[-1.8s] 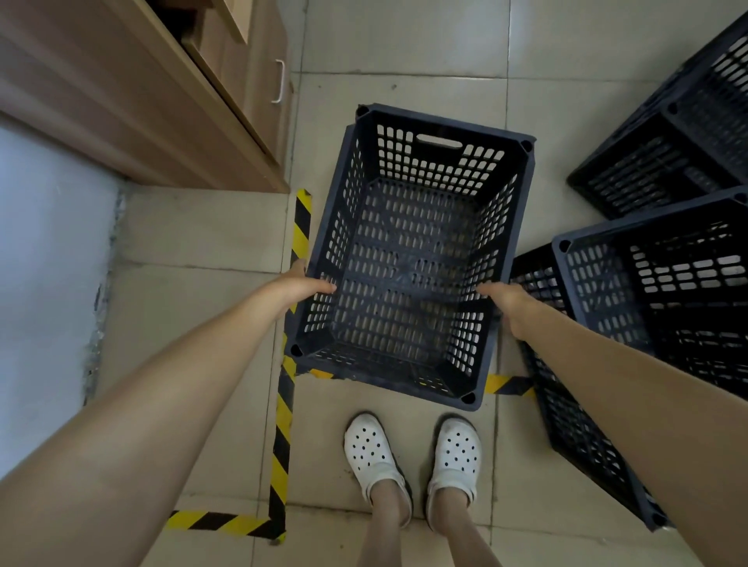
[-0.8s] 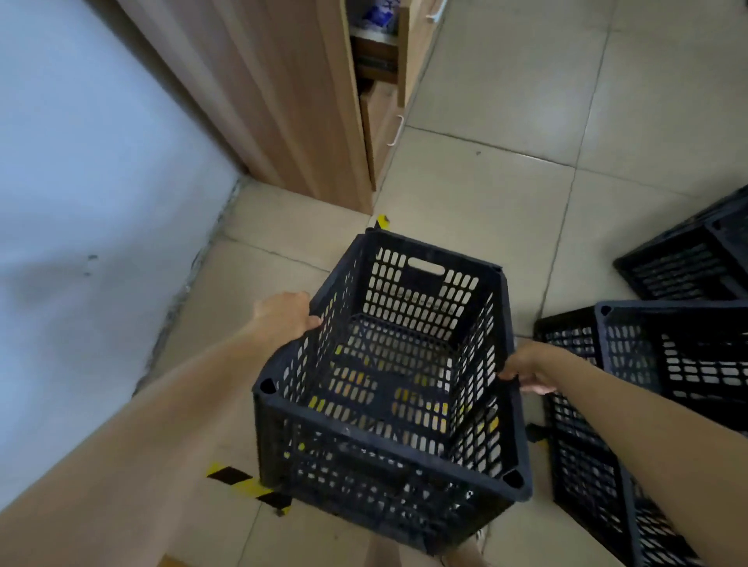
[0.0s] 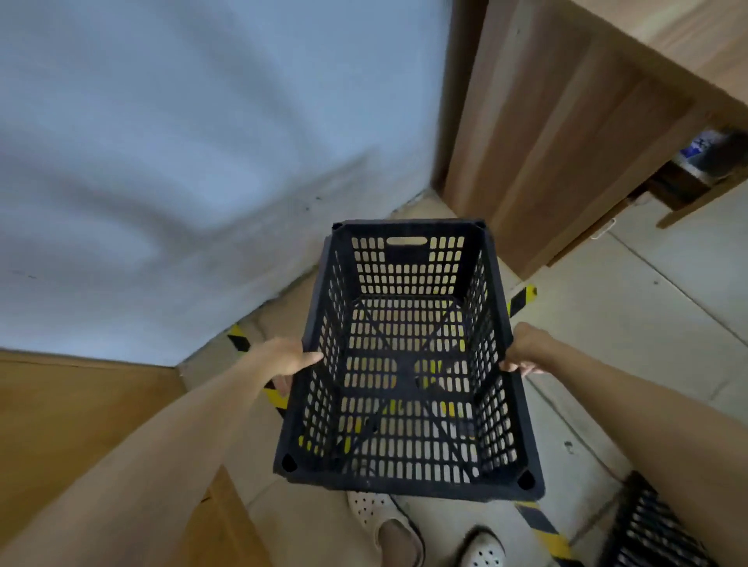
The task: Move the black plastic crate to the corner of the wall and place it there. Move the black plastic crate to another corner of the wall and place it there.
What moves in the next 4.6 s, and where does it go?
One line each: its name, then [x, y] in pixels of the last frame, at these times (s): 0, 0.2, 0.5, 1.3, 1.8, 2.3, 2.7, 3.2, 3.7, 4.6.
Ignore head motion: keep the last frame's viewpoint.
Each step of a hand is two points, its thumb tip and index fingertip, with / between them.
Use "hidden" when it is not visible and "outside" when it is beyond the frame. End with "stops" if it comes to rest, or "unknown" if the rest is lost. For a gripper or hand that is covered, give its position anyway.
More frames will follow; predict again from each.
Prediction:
black plastic crate: [408, 360] [387, 344] [378, 332] [375, 303] [374, 299] stops
left hand: [322, 356]/[303, 360] [290, 365]/[286, 357] [296, 366]/[290, 361] [327, 337]/[317, 338] [329, 295]/[323, 300] [357, 238]/[353, 234] [425, 256]/[423, 245] [633, 360]/[624, 348] outside outside
right hand: [504, 369]/[515, 359] [467, 331]/[478, 316] [438, 291]/[448, 273] [432, 261]/[429, 251] [409, 258]/[411, 246] [430, 226]/[425, 235] [517, 267]/[508, 275] outside/[733, 419] outside outside

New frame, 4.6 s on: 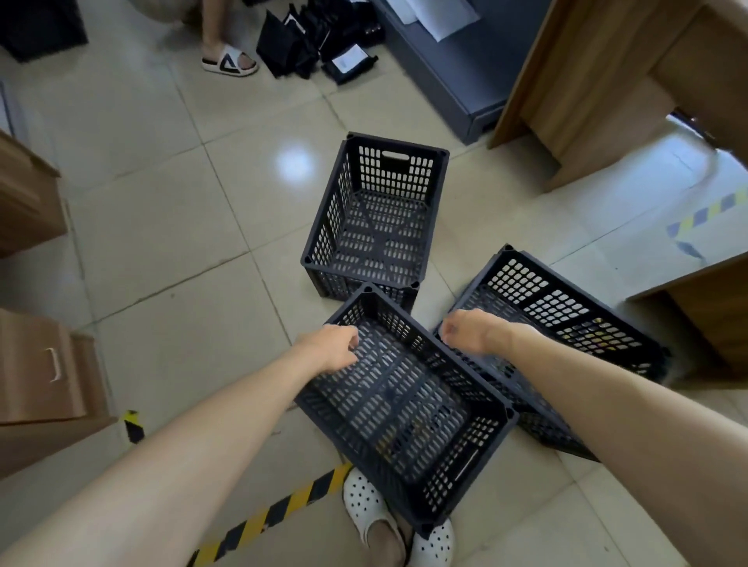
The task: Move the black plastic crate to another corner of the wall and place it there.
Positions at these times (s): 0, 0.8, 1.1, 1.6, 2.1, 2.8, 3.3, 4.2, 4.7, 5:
black plastic crate: [403, 407] [403, 407] [403, 407] [395, 397] [401, 396] [363, 454] [243, 524] outside outside outside
left hand: [352, 354]/[355, 344] [352, 373]/[344, 365] [373, 410]/[356, 390] [376, 445]/[330, 428] [359, 433]/[334, 444] [273, 498]/[269, 522] outside unknown
right hand: [449, 331]/[450, 342] [421, 328]/[424, 332] [444, 354]/[442, 345] [439, 361]/[433, 329] [429, 358]/[435, 337] [410, 389]/[414, 390] [249, 408]/[272, 408] outside outside outside

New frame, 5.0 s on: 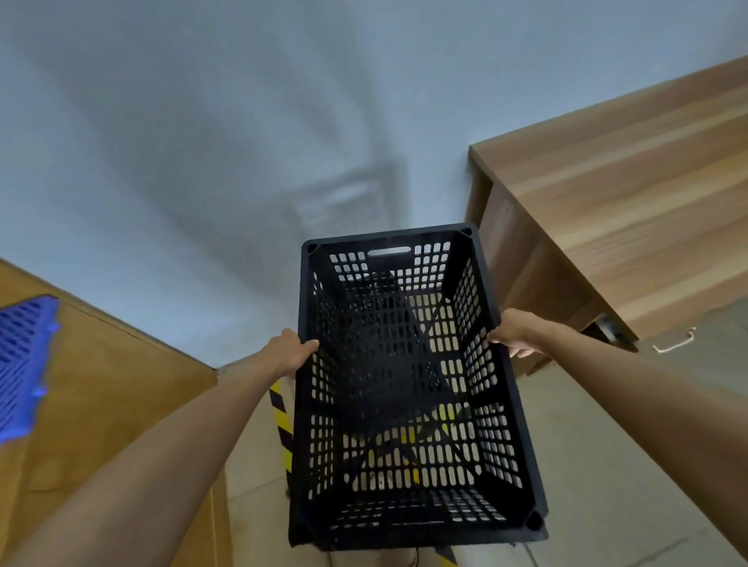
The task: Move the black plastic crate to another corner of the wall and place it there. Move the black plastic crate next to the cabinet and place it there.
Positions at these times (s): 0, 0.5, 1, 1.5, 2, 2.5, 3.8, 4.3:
black plastic crate: [407, 386] [369, 320] [367, 306] [369, 306] [369, 308] [368, 310] [427, 329] hidden
left hand: [317, 340]/[295, 348] [306, 317]/[300, 327] [304, 319]/[283, 316] [301, 324]/[291, 321] [296, 327]/[287, 317] [308, 321]/[290, 312] [655, 321]/[659, 323] outside
right hand: [488, 333]/[498, 335] [439, 291]/[441, 296] [414, 273]/[414, 269] [414, 276]/[415, 274] [414, 277]/[415, 274] [414, 284]/[422, 276] outside outside

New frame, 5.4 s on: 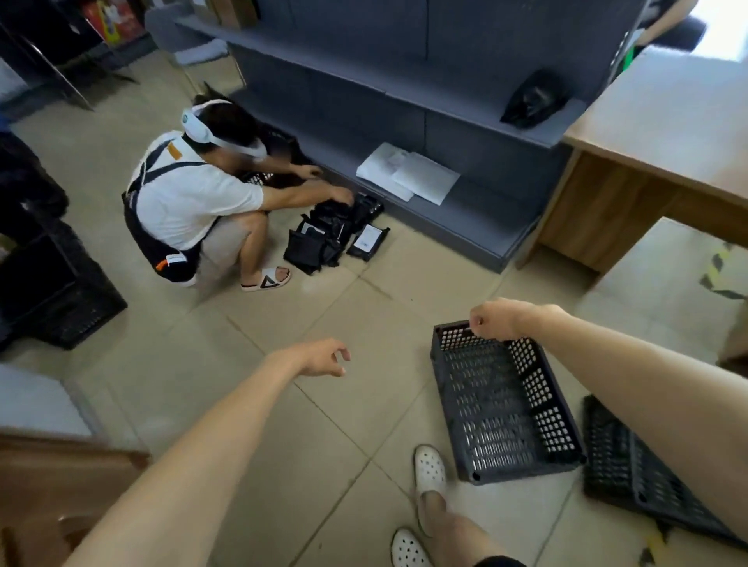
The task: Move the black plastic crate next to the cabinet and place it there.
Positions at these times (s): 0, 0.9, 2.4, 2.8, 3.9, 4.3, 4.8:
black plastic crate: [503, 400] [503, 400] [483, 395] [478, 394] [587, 423] [698, 530] outside
left hand: [343, 373]/[345, 361] [479, 241]/[484, 236] [534, 376]/[561, 376] [541, 383]/[548, 379] [741, 402]/[747, 389] outside outside
right hand: [478, 328]/[476, 333] [548, 272]/[545, 281] [464, 405]/[456, 408] [472, 416]/[458, 413] [601, 558]/[580, 552] outside outside

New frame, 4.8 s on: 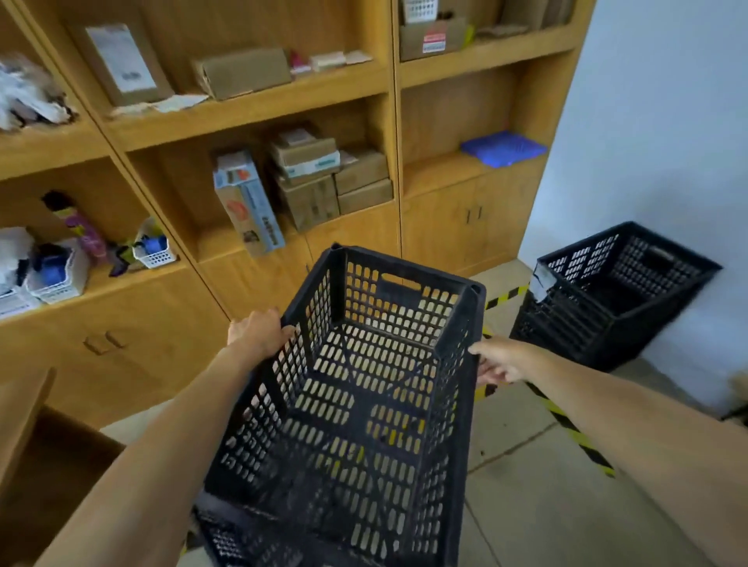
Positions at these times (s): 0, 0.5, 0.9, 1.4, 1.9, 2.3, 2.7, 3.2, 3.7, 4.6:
black plastic crate: [351, 421] [431, 332] [532, 241] [605, 191] [640, 185] [672, 182] [669, 185] [664, 180] [655, 174] [664, 173]
left hand: [293, 325]/[274, 324] [393, 244]/[375, 256] [503, 161]/[486, 174] [592, 121]/[576, 131] [624, 151]/[610, 144] [639, 157]/[629, 153] [626, 168]/[619, 164] [626, 168]/[623, 164] [619, 166]/[615, 164] [625, 169]/[621, 166]
right hand: [468, 351]/[470, 364] [537, 316]/[536, 325] [642, 244]/[641, 253] [713, 210]/[713, 215] [736, 211]/outside outside [741, 205]/outside [741, 206]/outside [737, 197]/outside [746, 201]/outside

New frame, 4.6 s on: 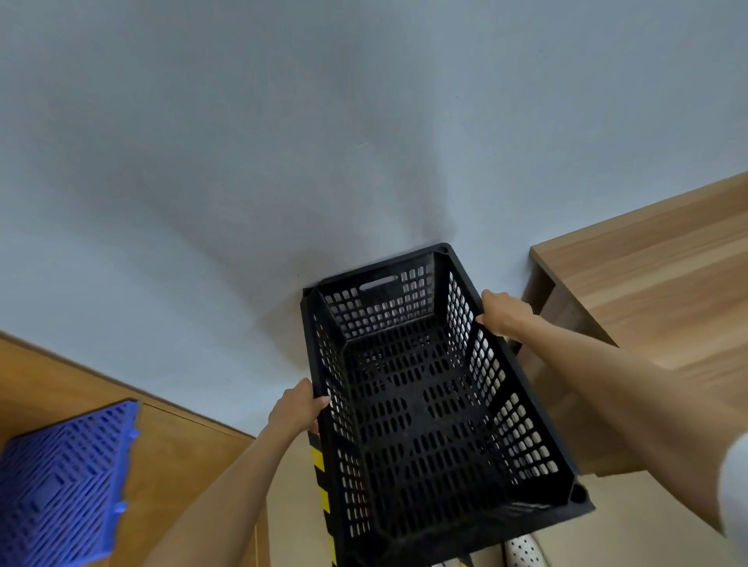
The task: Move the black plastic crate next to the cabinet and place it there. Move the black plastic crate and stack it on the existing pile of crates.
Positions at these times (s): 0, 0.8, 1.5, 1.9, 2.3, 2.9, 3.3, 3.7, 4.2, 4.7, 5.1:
black plastic crate: [423, 403] [429, 421] [444, 422] [441, 422] [439, 432] [446, 435] [446, 435] [446, 435] hidden hidden hidden
left hand: [326, 397]/[316, 400] [334, 405]/[328, 416] [333, 398]/[328, 414] [332, 402]/[326, 415] [335, 410]/[326, 409] [431, 380]/[419, 379] [718, 441]/[714, 438] outside unknown
right hand: [476, 314]/[489, 308] [501, 348]/[516, 345] [508, 333]/[520, 333] [498, 339]/[516, 339] [500, 349]/[519, 348] [530, 408]/[542, 389] outside outside unknown

